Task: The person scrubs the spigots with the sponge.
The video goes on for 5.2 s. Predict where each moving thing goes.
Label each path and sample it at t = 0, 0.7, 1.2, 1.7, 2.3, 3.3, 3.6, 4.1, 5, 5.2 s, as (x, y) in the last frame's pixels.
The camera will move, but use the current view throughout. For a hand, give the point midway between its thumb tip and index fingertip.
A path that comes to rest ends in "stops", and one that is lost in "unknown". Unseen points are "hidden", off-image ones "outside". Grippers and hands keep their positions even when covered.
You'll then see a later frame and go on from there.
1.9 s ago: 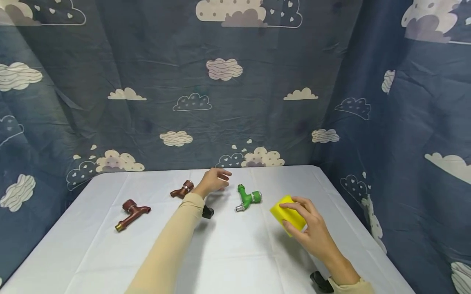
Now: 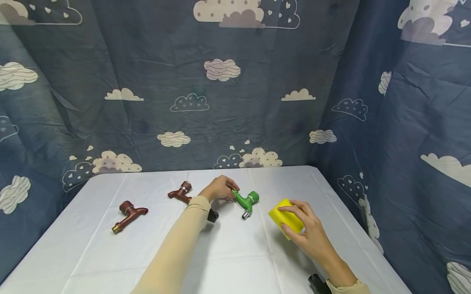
yellow sponge: (286, 218) (282, 216) (277, 215) (267, 211) (239, 200) (228, 197) (228, 197) (224, 201) (231, 193) (231, 192)
green spigot: (246, 203) (243, 205) (237, 203) (226, 195) (223, 195) (217, 182) (217, 182) (212, 180) (210, 184) (210, 184)
left hand: (243, 194) (238, 198) (231, 199) (221, 197) (224, 206) (223, 200) (222, 200) (220, 199) stops
right hand: (287, 216) (282, 215) (278, 213) (268, 210) (239, 200) (229, 196) (229, 195) (225, 198) (233, 192) (234, 189)

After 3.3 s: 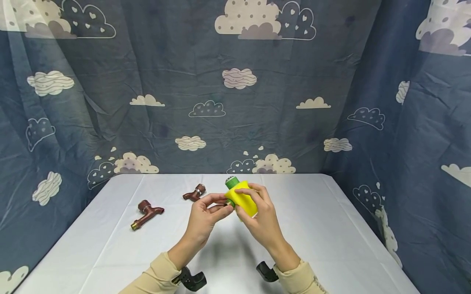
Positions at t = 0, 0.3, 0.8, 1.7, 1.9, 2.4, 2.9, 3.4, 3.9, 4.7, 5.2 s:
yellow sponge: (242, 199) (242, 199) (239, 203) (246, 196) (246, 195) (241, 195) (237, 197) (233, 200) (234, 199) (239, 197) (248, 192)
green spigot: (233, 185) (232, 184) (228, 182) (226, 185) (226, 186) (224, 186) (224, 182) (224, 181) (223, 181) (222, 186) (224, 188)
left hand: (237, 202) (237, 202) (234, 201) (230, 199) (231, 201) (232, 204) (233, 203) (231, 202) (230, 201) stops
right hand: (243, 198) (243, 198) (240, 200) (247, 195) (248, 192) (244, 192) (238, 196) (235, 201) (236, 201) (242, 197) (251, 190)

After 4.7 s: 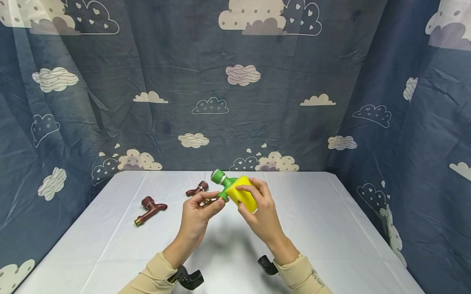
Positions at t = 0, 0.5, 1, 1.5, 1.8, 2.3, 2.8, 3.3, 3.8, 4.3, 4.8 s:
yellow sponge: (242, 194) (251, 189) (250, 188) (246, 189) (237, 194) (233, 197) (238, 194) (250, 187) (253, 187) (250, 184) (248, 183)
right hand: (245, 195) (254, 188) (253, 184) (248, 187) (240, 193) (235, 198) (241, 195) (252, 186) (255, 181) stops

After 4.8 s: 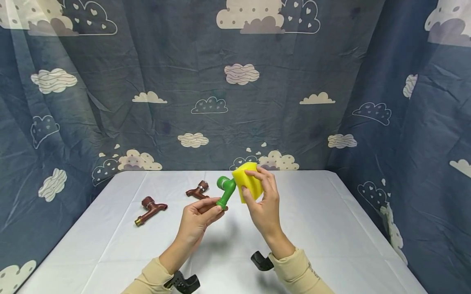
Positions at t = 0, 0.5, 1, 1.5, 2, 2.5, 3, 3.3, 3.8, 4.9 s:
yellow sponge: (247, 182) (240, 182) (236, 185) (241, 182) (240, 183) (235, 188) (233, 192) (231, 194) (230, 196) (226, 202)
green spigot: (227, 188) (228, 196) (227, 202) (228, 200) (227, 198) (225, 198) (222, 174) (219, 175) (221, 180) (226, 183)
left hand: (228, 203) (234, 206) (233, 201) (232, 204) (232, 203) (234, 200) (234, 199) (232, 198) (222, 190) (220, 193)
right hand: (251, 180) (243, 183) (239, 191) (245, 183) (244, 181) (240, 184) (235, 191) (235, 194) (233, 200) (230, 210)

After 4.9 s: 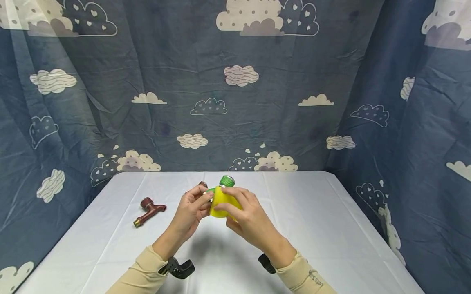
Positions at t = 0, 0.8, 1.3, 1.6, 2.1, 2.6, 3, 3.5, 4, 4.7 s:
yellow sponge: (225, 203) (232, 200) (237, 197) (245, 193) (252, 191) (250, 194) (252, 194) (239, 195) (235, 202) (245, 199)
green spigot: (225, 184) (226, 183) (221, 191) (220, 192) (217, 188) (222, 195) (222, 197) (227, 211) (226, 217) (230, 209)
left hand: (219, 193) (223, 195) (221, 198) (219, 199) (219, 199) (224, 203) (222, 204) (230, 212) (227, 217) (226, 210)
right hand: (230, 211) (236, 208) (240, 205) (248, 199) (256, 191) (258, 186) (257, 188) (241, 201) (238, 207) (249, 194)

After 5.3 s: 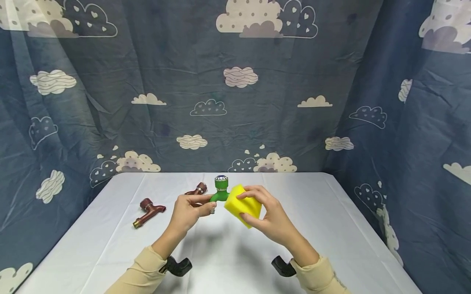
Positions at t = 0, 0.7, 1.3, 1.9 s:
yellow sponge: (243, 206) (274, 208) (289, 207) (299, 203)
green spigot: (221, 194) (236, 195) (244, 209) (242, 209)
left hand: (222, 199) (236, 199) (244, 210) (242, 212)
right hand: (246, 205) (277, 208) (292, 206) (302, 200)

